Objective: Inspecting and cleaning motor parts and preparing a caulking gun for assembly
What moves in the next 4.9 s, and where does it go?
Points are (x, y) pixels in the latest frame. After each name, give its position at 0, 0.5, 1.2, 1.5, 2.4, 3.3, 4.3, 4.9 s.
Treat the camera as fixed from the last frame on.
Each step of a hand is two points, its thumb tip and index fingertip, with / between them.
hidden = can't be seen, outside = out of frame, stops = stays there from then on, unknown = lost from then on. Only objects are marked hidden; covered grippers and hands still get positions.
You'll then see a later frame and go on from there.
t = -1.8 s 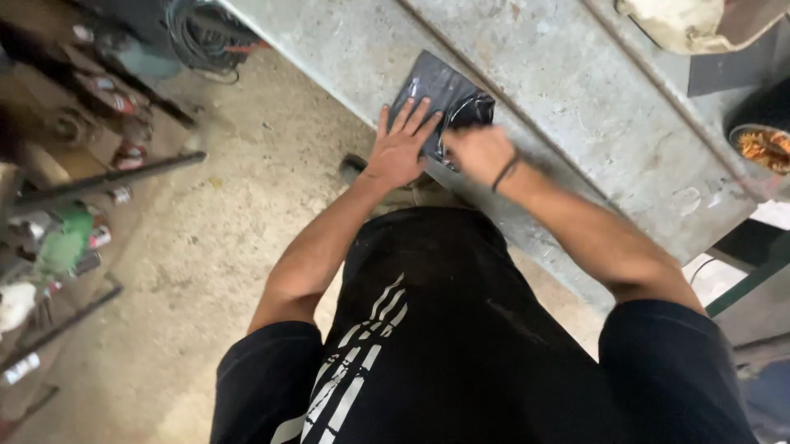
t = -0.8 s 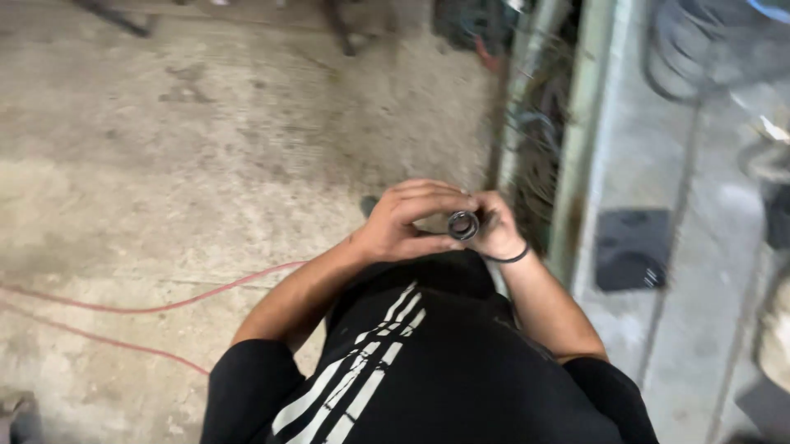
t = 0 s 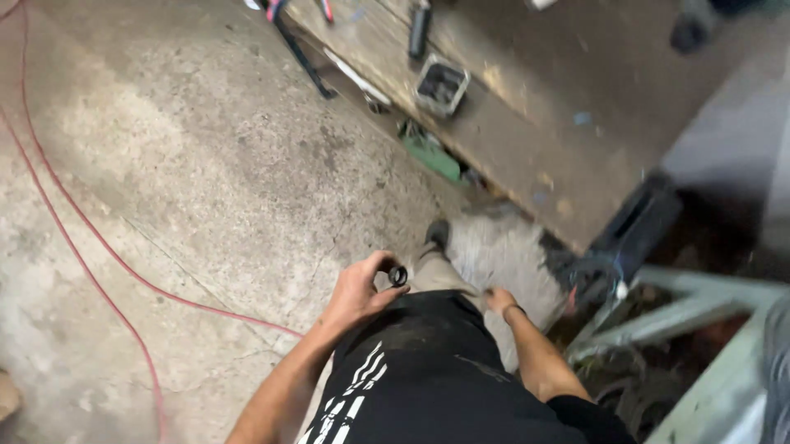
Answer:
small metal seal ring: (396, 275) (285, 169) (77, 67) outside outside outside outside outside
left hand: (407, 293)/(398, 263) (299, 179)/(285, 160) (86, 69)/(84, 64) outside outside outside outside outside
right hand: (480, 295)/(483, 291) (343, 149)/(347, 154) (212, 72)/(223, 76) (126, 16)/(150, 25) outside outside outside outside

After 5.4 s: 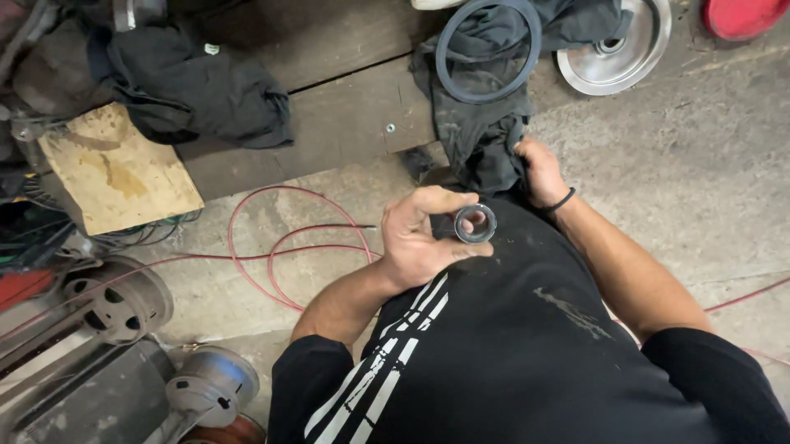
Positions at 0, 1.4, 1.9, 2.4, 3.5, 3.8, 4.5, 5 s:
small metal seal ring: (474, 223) (460, 137) (464, 155) (476, 254) (444, 306) (457, 312) (714, 288) outside
dark grey rag: (484, 99) (472, 85) (469, 86) (478, 93) (468, 86) stops
left hand: (494, 252)/(471, 197) (464, 152)/(462, 122) (471, 168)/(466, 141) (484, 282)/(476, 225) (446, 332)/(447, 285) (457, 332)/(461, 287) (720, 321)/(711, 266) outside
right hand: (512, 148)/(507, 147) (478, 130)/(470, 148) (479, 136)/(469, 154) (480, 166)/(500, 170) (485, 242)/(489, 208) (449, 344)/(456, 294) (693, 312)/(700, 295) outside

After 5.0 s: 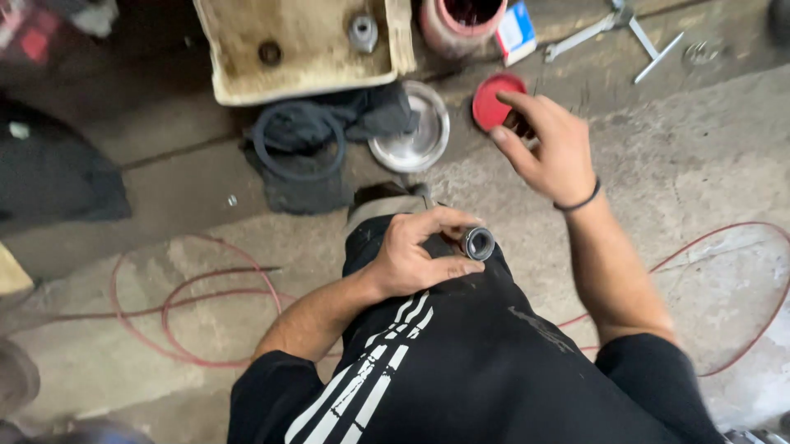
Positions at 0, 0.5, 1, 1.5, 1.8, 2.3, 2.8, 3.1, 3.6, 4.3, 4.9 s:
small metal seal ring: (478, 243) (403, 157) (516, 158) (476, 136) (465, 111) (526, 112) (549, 125) (550, 124) (535, 140) (530, 143) (512, 142)
left hand: (485, 272)/(479, 220) (415, 177)/(396, 142) (533, 170)/(503, 145) (493, 154)/(466, 122) (481, 135)/(463, 90) (543, 143)/(524, 86) (572, 150)/(551, 96) (571, 146)/(551, 95) (555, 166)/(532, 119) (548, 163)/(522, 124) (534, 172)/(503, 127)
right hand: (495, 130)/(500, 96) (476, 75)/(505, 44) (491, 53)/(500, 16) outside (638, 78)/(532, 46) (552, 196)/(542, 111) (583, 194)/(557, 107) (580, 208)/(548, 121) (583, 226)/(549, 150) (584, 233)/(530, 151) (581, 232)/(535, 148)

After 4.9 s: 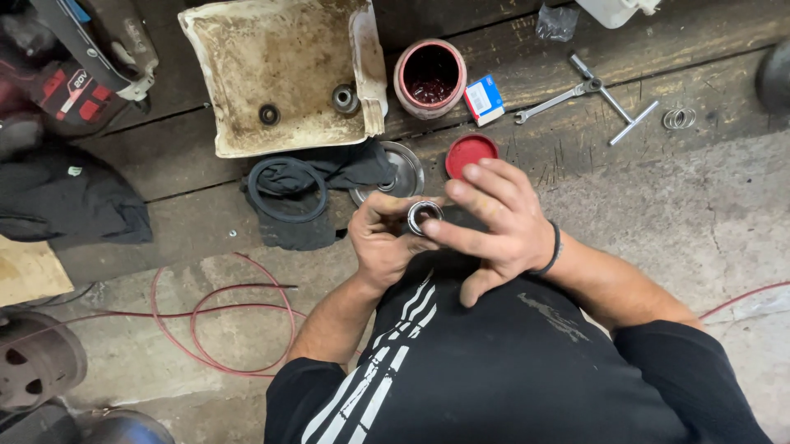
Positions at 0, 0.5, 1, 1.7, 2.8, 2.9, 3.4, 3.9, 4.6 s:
small metal seal ring: (425, 218) (434, 225) (288, 229) (267, 216) (323, 197) (400, 209) (596, 219) (726, 112) (702, 114)
left hand: (441, 247)/(420, 204) (451, 235)/(425, 208) (288, 231)/(276, 223) (267, 222)/(268, 207) (316, 204)/(319, 189) (398, 213)/(400, 199) (599, 239)/(590, 203) (722, 131)/(730, 98) (707, 127)/(702, 103)
right hand: (466, 309)/(426, 232) (493, 300)/(459, 230) (377, 268)/(351, 240) (343, 240)/(311, 227) (408, 256)/(417, 251) (467, 249)/(478, 253) (622, 222)/(626, 211) (710, 175)/(713, 166) (707, 128)/(713, 102)

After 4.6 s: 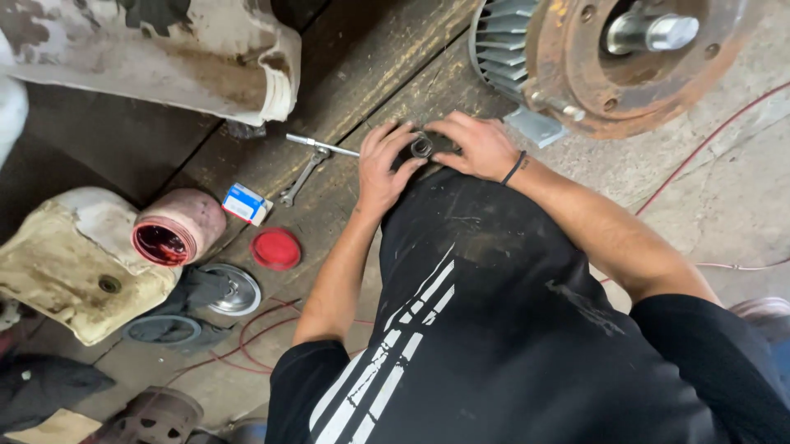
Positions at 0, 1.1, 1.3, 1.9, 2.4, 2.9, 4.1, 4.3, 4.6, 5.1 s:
small metal seal ring: (421, 147) (419, 146) (419, 145) (426, 137) (443, 94) (498, 176) (700, 20) (677, 19) stops
metal coil spring: (420, 149) (417, 149) (417, 147) (423, 140) (433, 96) (479, 168) (649, 25) (630, 25) stops
left hand: (427, 162)/(416, 134) (425, 162)/(412, 131) (423, 157)/(411, 133) (431, 152)/(419, 124) (458, 109)/(428, 80) (523, 179)/(475, 170) (729, 22)/(666, 9) (705, 22)/(649, 11) (708, 20)/(644, 12) (713, 22)/(637, 9)
right hand: (433, 157)/(429, 126) (429, 151)/(422, 130) (428, 153)/(421, 129) (443, 155)/(439, 130) (559, 132)/(567, 120) outside outside outside outside outside

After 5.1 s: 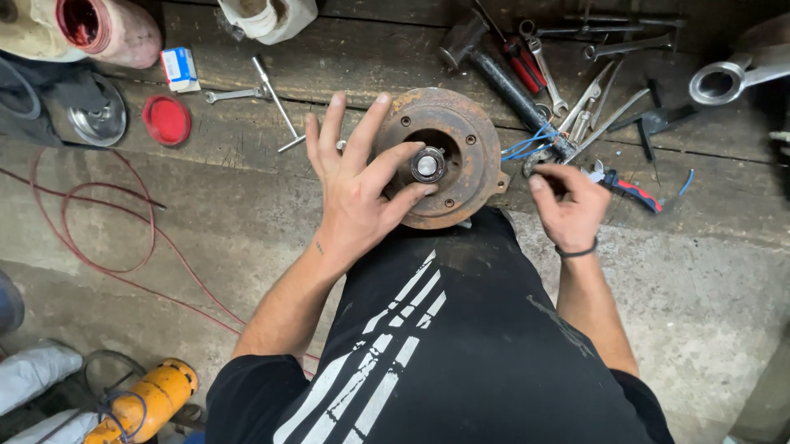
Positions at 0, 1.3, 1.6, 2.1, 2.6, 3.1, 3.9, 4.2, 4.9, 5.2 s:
metal coil spring: (427, 163) (427, 141) (427, 138) (431, 137) (432, 139) hidden hidden hidden hidden hidden
left hand: (436, 181)/(418, 145) (417, 134)/(408, 148) (410, 129)/(410, 141) (415, 121)/(415, 136) (407, 118)/(407, 143) (406, 134)/(402, 154) (411, 138)/(404, 156) (417, 133)/(415, 154) (418, 144)/(412, 155) (412, 149)/(404, 155)
right hand: (534, 178)/(537, 169) (433, 173)/(442, 149) (436, 166)/(446, 148) (441, 170)/(456, 155) (446, 171)/(459, 156) (446, 175)/(454, 150) (422, 169)/(444, 152) (432, 167)/(453, 165) (437, 176)/(452, 167) (425, 178)/(438, 148)

